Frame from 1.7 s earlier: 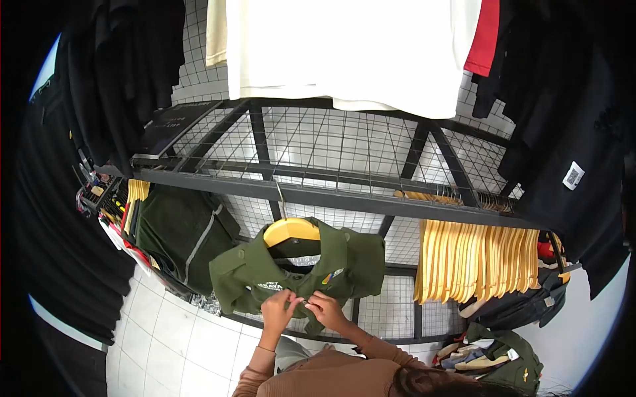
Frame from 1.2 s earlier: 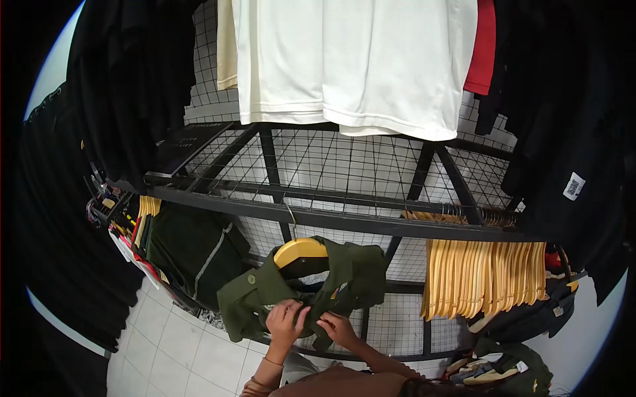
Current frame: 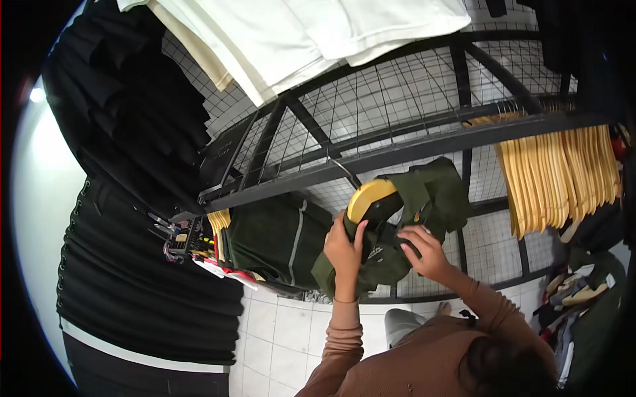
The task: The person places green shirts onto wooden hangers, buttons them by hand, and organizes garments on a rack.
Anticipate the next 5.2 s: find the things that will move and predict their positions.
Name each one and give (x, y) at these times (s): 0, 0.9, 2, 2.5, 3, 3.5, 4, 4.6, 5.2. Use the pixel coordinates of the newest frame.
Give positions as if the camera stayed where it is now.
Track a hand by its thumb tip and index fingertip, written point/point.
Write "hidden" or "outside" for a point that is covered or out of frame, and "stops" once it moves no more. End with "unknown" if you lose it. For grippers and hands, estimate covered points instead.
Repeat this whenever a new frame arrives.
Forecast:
green button-up shirt on a wooden hanger: (390, 230) (355, 242) (383, 254) (349, 282) (384, 242) (377, 248) (353, 260) (360, 244) (352, 232)
left hand: (365, 222)/(345, 213) (330, 262)/(328, 231) (337, 287)/(348, 245) (329, 298)/(345, 255) (317, 282)/(336, 243) (310, 273)/(333, 242) (310, 270)/(334, 239) (313, 257)/(337, 229) (313, 250)/(335, 224)
right hand: (404, 245)/(402, 235) (363, 246)/(363, 233) (351, 292)/(366, 273) (329, 316)/(360, 280) (372, 273)/(386, 273) (346, 254)/(364, 246) (322, 261)/(353, 247) (328, 263)/(357, 254) (390, 257)/(409, 250)

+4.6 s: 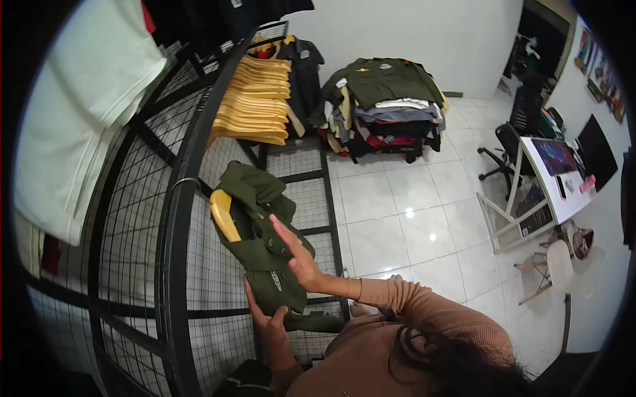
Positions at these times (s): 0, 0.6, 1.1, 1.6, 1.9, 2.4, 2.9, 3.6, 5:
green button-up shirt on a wooden hanger: (266, 248) (252, 251) (252, 233) (253, 247) (252, 253) (257, 246) (249, 234) (255, 239) (253, 240)
left hand: (283, 311)/(249, 280) (274, 310)/(241, 277) (274, 304)/(242, 276) (271, 309)/(240, 290) (269, 315)/(236, 296) (228, 257)/(210, 266) (220, 239)/(211, 247) (215, 212)/(214, 207) (264, 240)/(262, 246)
right hand: (283, 260)/(273, 227) (283, 227)/(278, 213) (222, 169)/(219, 177) (213, 169)/(214, 176) (219, 168)/(227, 174) (219, 194)/(224, 201) (255, 222)/(241, 215) (265, 253)/(262, 248) (270, 231)/(271, 229)

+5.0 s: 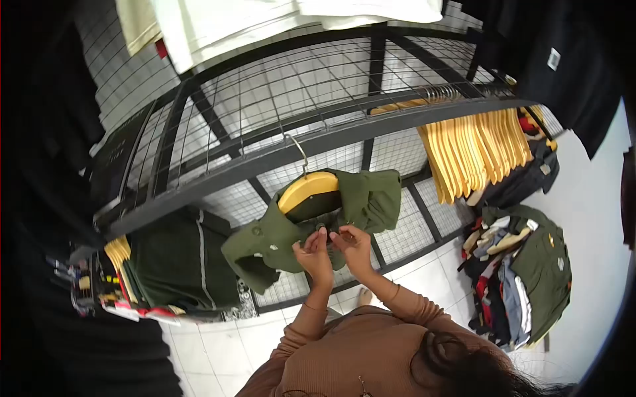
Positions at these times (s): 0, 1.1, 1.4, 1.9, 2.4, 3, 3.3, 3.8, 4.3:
green button-up shirt on a wooden hanger: (316, 220) (324, 231) (323, 239) (323, 236) (319, 232) (293, 227) (314, 237) (320, 250) (313, 230)
left hand: (320, 231)/(314, 230) (326, 246)/(319, 238) (321, 243)/(314, 241) (322, 243)/(321, 249) (312, 241)/(309, 243) (238, 196)/(225, 181) (251, 224)/(252, 198) (264, 273)/(275, 234) (261, 277)/(275, 238)
right hand: (331, 236)/(334, 235) (331, 238)/(333, 246) (334, 243)/(334, 243) (328, 247)/(331, 246) (323, 249)/(327, 254) (322, 252)/(316, 255) (320, 262)/(315, 263) (278, 251)/(303, 236) (277, 256)/(302, 234)

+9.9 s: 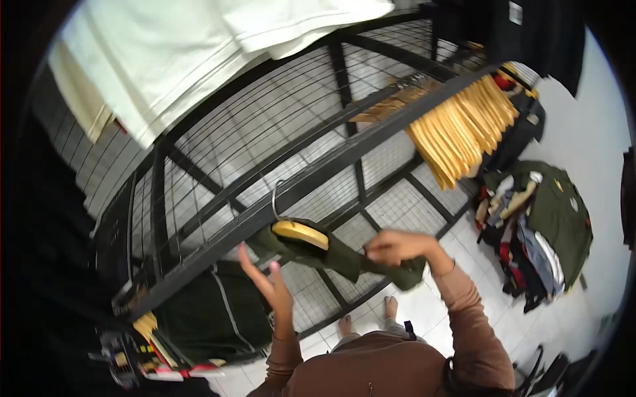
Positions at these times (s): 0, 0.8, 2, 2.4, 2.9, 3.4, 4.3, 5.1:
green button-up shirt on a wooden hanger: (328, 253) (319, 254) (325, 254) (317, 284) (322, 256) (324, 272) (318, 287) (331, 246)
left hand: (276, 261)/(242, 249) (338, 299)/(291, 265) (334, 314)/(296, 273) (338, 319)/(301, 279) (329, 315)/(293, 272) (320, 320)/(294, 269) (321, 322)/(296, 270) (336, 305)/(301, 269)
right hand: (368, 259)/(374, 261) (333, 264)/(329, 243) (309, 189)/(307, 180) (308, 282)/(306, 270) (324, 293)/(312, 261) (349, 293)/(348, 270) (317, 331)/(318, 302) (330, 295)/(328, 277)

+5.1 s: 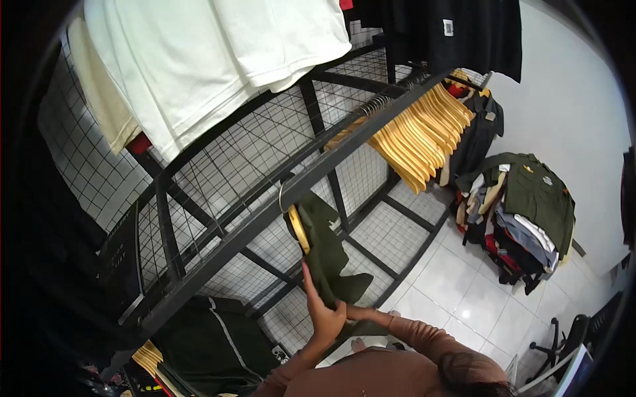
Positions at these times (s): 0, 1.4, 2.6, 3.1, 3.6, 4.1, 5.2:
green button-up shirt on a wooden hanger: (326, 253) (328, 294) (339, 228) (316, 246) (329, 276) (340, 270) (326, 273)
left hand: (342, 297)/(306, 266) (364, 321)/(311, 315) (349, 276)/(340, 250) (279, 278)/(269, 253) (317, 314)/(308, 270) (318, 321)/(304, 278) (305, 320)/(292, 281)
right hand: (333, 301)/(327, 288) (315, 269)/(314, 260) (372, 255)/(365, 243) (345, 196)/(337, 188) (336, 286)/(353, 255) (342, 302)/(352, 280) (335, 262)/(338, 258)

